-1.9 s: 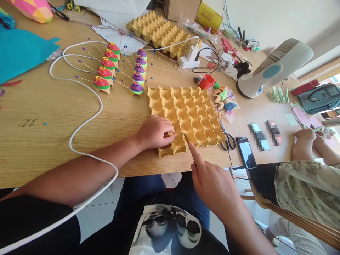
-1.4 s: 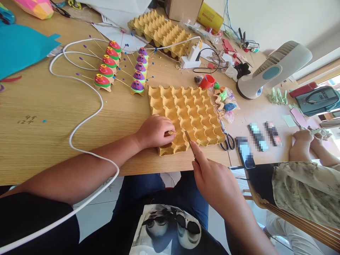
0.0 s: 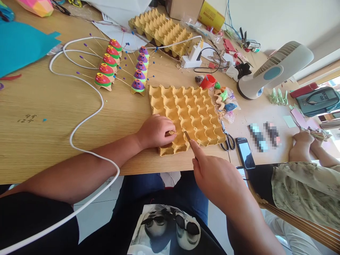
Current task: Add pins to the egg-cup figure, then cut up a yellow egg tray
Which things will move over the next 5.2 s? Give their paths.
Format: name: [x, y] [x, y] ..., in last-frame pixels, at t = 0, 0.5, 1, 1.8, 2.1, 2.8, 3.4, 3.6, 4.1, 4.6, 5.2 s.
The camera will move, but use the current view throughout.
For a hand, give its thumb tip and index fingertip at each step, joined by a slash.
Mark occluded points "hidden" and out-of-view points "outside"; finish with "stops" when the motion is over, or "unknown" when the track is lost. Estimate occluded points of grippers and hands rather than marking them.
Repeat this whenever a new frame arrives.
right hand: [197, 160]/[193, 138] [195, 160]/[192, 139] [195, 161]/[193, 139] [197, 162]/[193, 139] [196, 163]/[192, 139] [194, 159]/[192, 138] [194, 160]/[192, 139] [194, 160]/[192, 139] [192, 161]/[191, 140] [191, 160]/[190, 140] [190, 156]/[188, 136]

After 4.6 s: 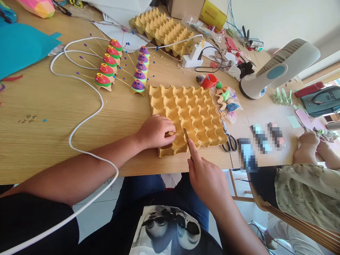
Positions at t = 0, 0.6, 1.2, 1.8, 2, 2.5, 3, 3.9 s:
utility knife with dark handle: [188, 142] [187, 138] [188, 139] [189, 142] [186, 135] [186, 137] [190, 153] [189, 158]
right hand: [192, 162]/[191, 141] [190, 158]/[189, 137] [190, 156]/[189, 136] [192, 161]/[191, 140] [190, 153]/[189, 134] [189, 155]/[189, 136] [193, 176]/[193, 154] [190, 179]/[191, 159]

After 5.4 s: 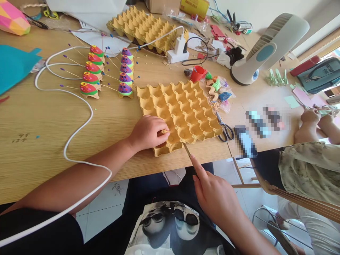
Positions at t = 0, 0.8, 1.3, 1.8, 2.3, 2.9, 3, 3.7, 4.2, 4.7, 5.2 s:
utility knife with dark handle: [190, 156] [188, 157] [190, 153] [189, 154] [189, 155] [188, 156] [189, 156] [185, 147] stops
right hand: [197, 178]/[191, 156] [195, 178]/[192, 158] [196, 173]/[191, 152] [196, 174]/[191, 154] [197, 175]/[191, 155] [200, 176]/[190, 157] [200, 176]/[190, 156] [191, 168]/[188, 147] [188, 162]/[186, 144] [187, 163]/[185, 143] [189, 166]/[186, 146]

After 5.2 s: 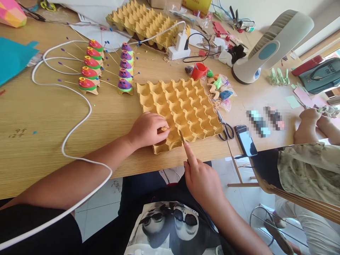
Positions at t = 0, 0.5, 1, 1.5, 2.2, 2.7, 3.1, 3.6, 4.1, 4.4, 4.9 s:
utility knife with dark handle: [184, 142] [185, 146] [186, 149] [189, 149] [188, 149] [199, 151] [189, 151] [187, 148] [191, 149] [189, 149] [188, 148]
right hand: [188, 165]/[186, 144] [190, 167]/[187, 146] [190, 168]/[188, 148] [198, 171]/[191, 147] [195, 172]/[192, 148] [207, 176]/[202, 151] [196, 171]/[191, 148] [195, 170]/[190, 147] [201, 172]/[194, 147] [198, 170]/[191, 147] [198, 171]/[191, 147]

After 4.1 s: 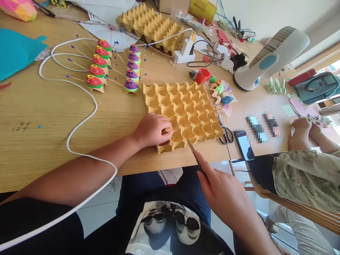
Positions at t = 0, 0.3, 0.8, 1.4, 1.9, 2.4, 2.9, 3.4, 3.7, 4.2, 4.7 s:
utility knife with dark handle: [193, 151] [191, 151] [190, 150] [193, 143] [192, 145] [191, 147] [192, 153] [191, 154] [191, 153] stops
right hand: [203, 173]/[196, 149] [199, 172]/[194, 148] [200, 172]/[193, 149] [206, 155]/[193, 146] [205, 159]/[194, 142] [205, 166]/[194, 143] [199, 175]/[194, 152] [198, 175]/[194, 155] [196, 172]/[194, 152] stops

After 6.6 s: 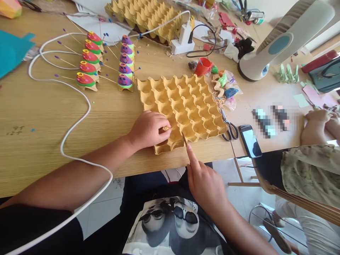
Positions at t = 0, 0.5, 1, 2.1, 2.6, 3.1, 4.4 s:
utility knife with dark handle: [186, 145] [188, 150] [189, 151] [184, 140] [185, 142] [187, 147] [187, 147]

